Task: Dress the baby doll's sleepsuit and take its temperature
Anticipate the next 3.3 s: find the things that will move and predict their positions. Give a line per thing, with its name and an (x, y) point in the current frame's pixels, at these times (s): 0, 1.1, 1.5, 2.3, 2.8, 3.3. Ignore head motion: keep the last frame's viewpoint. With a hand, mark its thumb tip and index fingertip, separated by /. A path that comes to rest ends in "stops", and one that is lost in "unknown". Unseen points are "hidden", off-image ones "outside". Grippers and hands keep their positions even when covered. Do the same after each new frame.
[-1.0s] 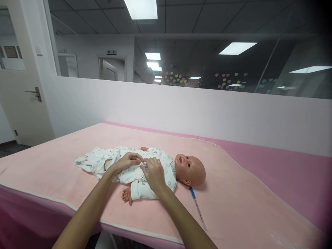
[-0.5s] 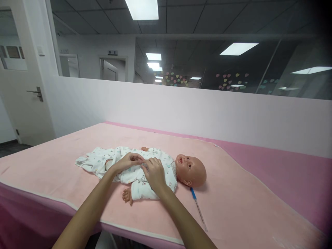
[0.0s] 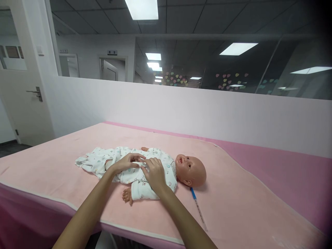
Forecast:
thermometer with blue cap: (199, 209) (200, 211) (198, 188) (180, 209) (183, 209) (191, 172)
right hand: (143, 166)/(142, 162) (212, 225)/(211, 231) (215, 177)/(213, 181) (188, 195)/(187, 202) (179, 191)/(194, 208) (202, 149)/(196, 169)

